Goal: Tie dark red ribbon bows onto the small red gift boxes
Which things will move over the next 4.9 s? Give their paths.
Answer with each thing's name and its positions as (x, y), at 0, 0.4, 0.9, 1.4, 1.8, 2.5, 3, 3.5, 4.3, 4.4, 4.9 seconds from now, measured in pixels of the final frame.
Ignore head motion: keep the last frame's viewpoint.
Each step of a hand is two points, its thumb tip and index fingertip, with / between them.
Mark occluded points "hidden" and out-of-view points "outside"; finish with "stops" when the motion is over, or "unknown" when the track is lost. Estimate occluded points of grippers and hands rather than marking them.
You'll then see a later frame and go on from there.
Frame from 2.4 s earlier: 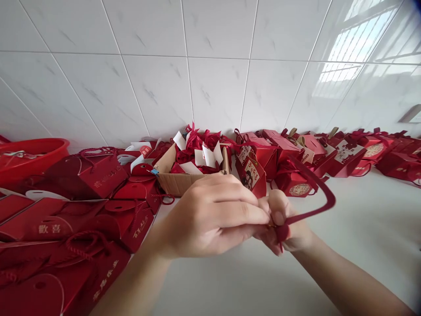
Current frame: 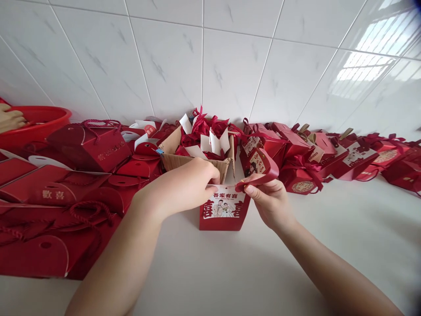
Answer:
red gift box with couple picture and strap handle: (224, 205) (224, 206) (224, 206) (224, 206) (223, 206) (223, 207) (221, 207) (219, 209) (218, 214) (219, 213) (233, 198)
left hand: (221, 188)/(212, 199) (219, 187)/(212, 198) (221, 188)/(214, 197) (220, 187)/(215, 194) (219, 187)/(214, 196) (217, 189)/(214, 196) (215, 190)/(212, 198) (216, 189)/(210, 200) (214, 196)/(204, 205) (214, 195)/(204, 204) (223, 182)/(238, 168)
right hand: (245, 189)/(246, 184) (243, 188)/(245, 183) (244, 187)/(246, 183) (243, 187)/(245, 182) (244, 187)/(245, 182) (245, 187)/(246, 181) (244, 188)/(244, 183) (232, 199)/(232, 196) (230, 200)/(234, 195) (230, 199)/(237, 190) (247, 211)/(251, 215)

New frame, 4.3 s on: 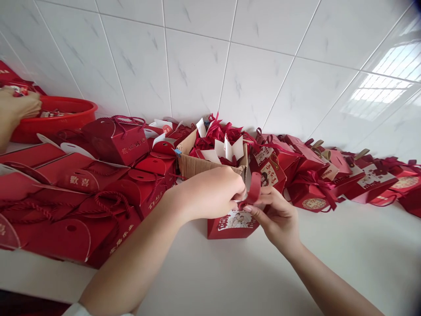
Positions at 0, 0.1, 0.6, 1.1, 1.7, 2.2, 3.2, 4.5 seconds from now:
red gift box with couple picture and strap handle: (234, 219) (235, 218) (253, 205) (256, 211) (274, 205) (274, 206) (271, 205) (284, 185)
left hand: (231, 200)/(223, 208) (231, 200)/(223, 207) (250, 188)/(267, 175) (261, 198)/(280, 201) (263, 209)/(296, 215) (252, 205)/(294, 211) (260, 202)/(289, 207) (266, 209)/(287, 210)
right hand: (246, 207)/(251, 202) (245, 205)/(254, 197) (267, 219)/(272, 223) (271, 232)/(271, 230) (283, 226)/(283, 226) (286, 226)/(283, 235) (282, 218)/(282, 230) (287, 205)/(287, 215)

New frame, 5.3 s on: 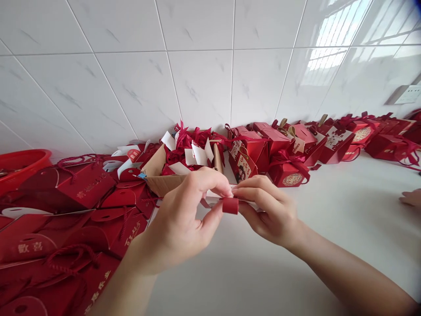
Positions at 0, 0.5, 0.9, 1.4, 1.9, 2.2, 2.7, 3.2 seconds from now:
red gift box with couple picture and strap handle: (232, 197) (231, 211) (228, 227) (230, 228) (273, 188) (314, 138) (279, 155) (278, 154)
left hand: (222, 207)/(229, 195) (225, 198)/(226, 154) (230, 195)/(231, 198) (236, 203)/(236, 206) (213, 190)/(213, 177) (203, 186)/(204, 177) (201, 186)/(205, 180) (202, 184)/(206, 180)
right hand: (235, 201)/(232, 199) (233, 199)/(238, 199) (226, 207)/(226, 205) (236, 207)/(235, 212) (284, 162)/(284, 158) (354, 119)/(362, 122) (292, 140)/(298, 141) (290, 141)/(294, 136)

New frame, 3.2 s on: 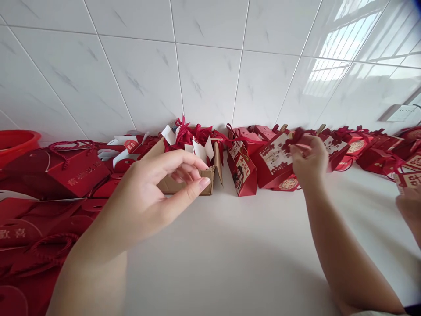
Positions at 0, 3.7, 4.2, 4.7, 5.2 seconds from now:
red gift box with couple picture and strap handle: (278, 158) (267, 172) stops
small dark red gift box with rope handles: (62, 172) (52, 129) (213, 229) (202, 221) (202, 221)
red gift box with gold emblem and bow: (286, 183) (312, 184) hidden hidden hidden
left hand: (206, 179)/(211, 175) (72, 134)/outside (217, 236)/(186, 191) (158, 140)/(162, 142) (184, 173)/(178, 172)
right hand: (291, 146)/(296, 141) (298, 182)/(283, 188) unknown

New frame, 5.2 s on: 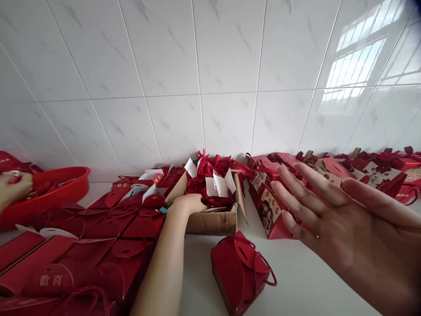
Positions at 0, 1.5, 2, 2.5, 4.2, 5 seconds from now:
small dark red gift box with rope handles: (239, 273) (239, 273) (239, 273) (239, 273) hidden (253, 288)
dark red satin ribbon: hidden (266, 210) hidden hidden outside (337, 315)
left hand: (210, 208)/(204, 207) (237, 236)/(241, 214) (227, 244)/(235, 248) (212, 232)/(207, 234) unknown
right hand: (346, 182)/(300, 162) (287, 184)/(282, 196) unknown

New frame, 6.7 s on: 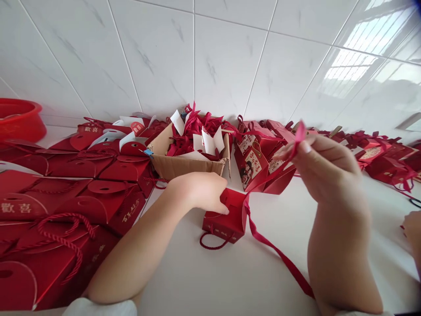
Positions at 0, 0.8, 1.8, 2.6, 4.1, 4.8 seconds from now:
dark red satin ribbon: (273, 227) (261, 223) (255, 224) (257, 226) (252, 222) (216, 190)
left hand: (226, 211)/(212, 203) (225, 208)/(205, 206) (213, 194)/(200, 203) (212, 193)/(198, 203) (211, 171)/(203, 180) (168, 101)/(176, 109)

